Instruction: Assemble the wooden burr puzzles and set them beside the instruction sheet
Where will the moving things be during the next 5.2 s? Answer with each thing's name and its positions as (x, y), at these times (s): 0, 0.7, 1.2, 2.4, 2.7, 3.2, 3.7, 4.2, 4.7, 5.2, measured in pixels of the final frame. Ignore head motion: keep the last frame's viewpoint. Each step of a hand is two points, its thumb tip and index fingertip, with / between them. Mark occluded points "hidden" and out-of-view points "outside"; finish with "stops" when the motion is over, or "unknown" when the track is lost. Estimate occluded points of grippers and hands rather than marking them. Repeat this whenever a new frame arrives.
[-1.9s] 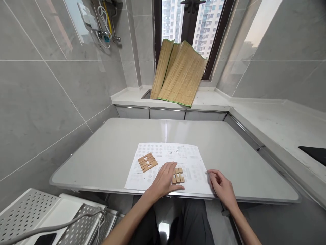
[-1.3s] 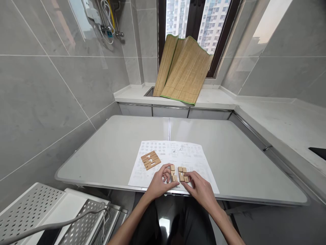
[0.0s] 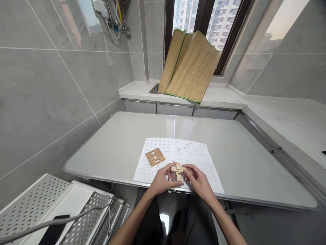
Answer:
chunky wooden block burr puzzle: (177, 172) (177, 170) (179, 173) (177, 173) (178, 174) (209, 153) (217, 151) stops
flat wooden piece with closed slot: (157, 161) (157, 161) (157, 161) (157, 161) (157, 161) (157, 161) (157, 161) (157, 160) (178, 169) (180, 169)
flat notched wooden piece: (153, 152) (153, 152) (153, 152) (153, 152) (153, 152) (153, 152) (153, 152) (153, 151) (171, 158) (169, 156)
flat notched reddish wooden piece: (155, 157) (155, 157) (155, 157) (155, 157) (155, 157) (155, 157) (155, 157) (155, 156) (174, 163) (172, 164)
left hand: (184, 185)/(179, 165) (183, 181)/(176, 162) (184, 184)/(179, 164) (183, 185)/(179, 165) (184, 186)/(180, 165) (178, 175)/(177, 166) (177, 172)/(178, 171) (156, 162)/(150, 150) (173, 162)/(170, 157) (167, 160)/(166, 165)
right hand: (186, 170)/(183, 167) (188, 177)/(184, 173) (187, 177)/(186, 177) (184, 171)/(182, 175) (184, 171)/(183, 178) (213, 152)/(214, 157) (214, 167)/(216, 166) (213, 169)/(213, 168) (196, 175)/(195, 169) (177, 174)/(183, 162)

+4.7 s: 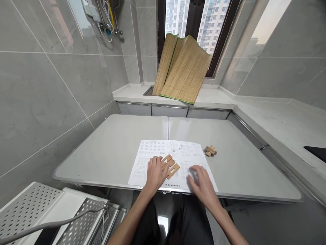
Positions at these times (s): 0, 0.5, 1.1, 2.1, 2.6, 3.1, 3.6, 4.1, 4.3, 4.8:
flat wooden piece with closed slot: (173, 171) (174, 171) (176, 169) (177, 175) (171, 180) (170, 181) (173, 180) (183, 171) (182, 175) (185, 175)
flat notched wooden piece: (166, 160) (163, 158) (165, 166) stops
flat notched reddish wooden piece: (169, 165) (166, 166) (168, 170) (168, 176) (171, 181) (172, 181) (171, 181) (153, 162) stops
left hand: (168, 164)/(165, 159) (161, 162)/(161, 168) (164, 170)/(164, 177) (164, 173)/(164, 181) (170, 176)/(165, 187) (168, 178)/(164, 186) (167, 176)/(163, 184) (151, 161)/(151, 166) (152, 159)/(152, 164) (168, 167)/(164, 167)
right hand: (191, 176)/(190, 170) (172, 176)/(178, 164) (177, 181)/(177, 161) (179, 189)/(176, 164) (176, 196)/(169, 169) (175, 196)/(167, 170) (177, 195)/(170, 168) (184, 183)/(182, 162) (184, 187)/(181, 164) (187, 188)/(185, 165)

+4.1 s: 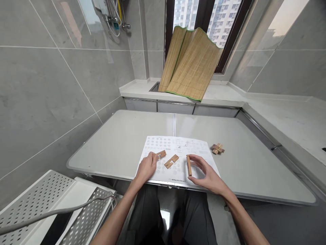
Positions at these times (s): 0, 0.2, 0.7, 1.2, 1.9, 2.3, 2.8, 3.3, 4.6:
flat wooden piece with closed slot: (189, 165) (187, 170) (191, 170) (189, 168) (186, 176) (187, 178) (187, 179) (187, 185) (184, 176)
flat notched wooden piece: (172, 161) (172, 161) (174, 159) (182, 171) (179, 178) (180, 181) (180, 182) (187, 187) (185, 178)
left hand: (157, 155)/(157, 160) (158, 153)/(157, 158) (173, 162)/(169, 162) (178, 168)/(175, 177) (179, 175)/(174, 183) (179, 177)/(175, 185) (180, 178)/(176, 186) (183, 182)/(179, 191) (186, 175)/(178, 184)
right hand: (189, 177)/(188, 157) (189, 181)/(187, 159) (192, 182)/(191, 160) (191, 182)/(190, 158) (190, 192)/(185, 166) (190, 196)/(185, 168) (190, 196)/(186, 170) (189, 204)/(185, 174) (189, 174)/(189, 182)

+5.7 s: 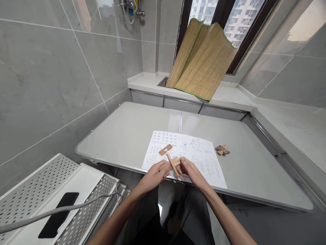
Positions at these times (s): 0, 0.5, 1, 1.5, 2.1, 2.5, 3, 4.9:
flat wooden piece with closed slot: (173, 165) (153, 156) (161, 154) (175, 152) (183, 159) (183, 161) (184, 167) (225, 156)
flat notched wooden piece: (174, 163) (153, 160) (161, 157) (174, 156) (183, 163) (183, 163) (184, 167) (225, 156)
flat notched reddish wooden piece: (166, 150) (164, 151) (189, 152) (199, 154) (191, 159) (187, 159) (184, 166) (225, 156)
left hand: (172, 164)/(170, 173) (153, 159)/(158, 162) (161, 157)/(166, 158) (178, 156)/(180, 156) (188, 161)/(186, 171) (188, 163)/(189, 171) (202, 181)/(188, 188) (149, 150)/(147, 146)
right hand: (181, 158)/(179, 168) (161, 154)/(167, 145) (191, 150)/(193, 145) (203, 153)/(198, 158) (195, 158)/(186, 159) (198, 161)/(191, 161) (192, 167)/(188, 171) (232, 164)/(229, 172)

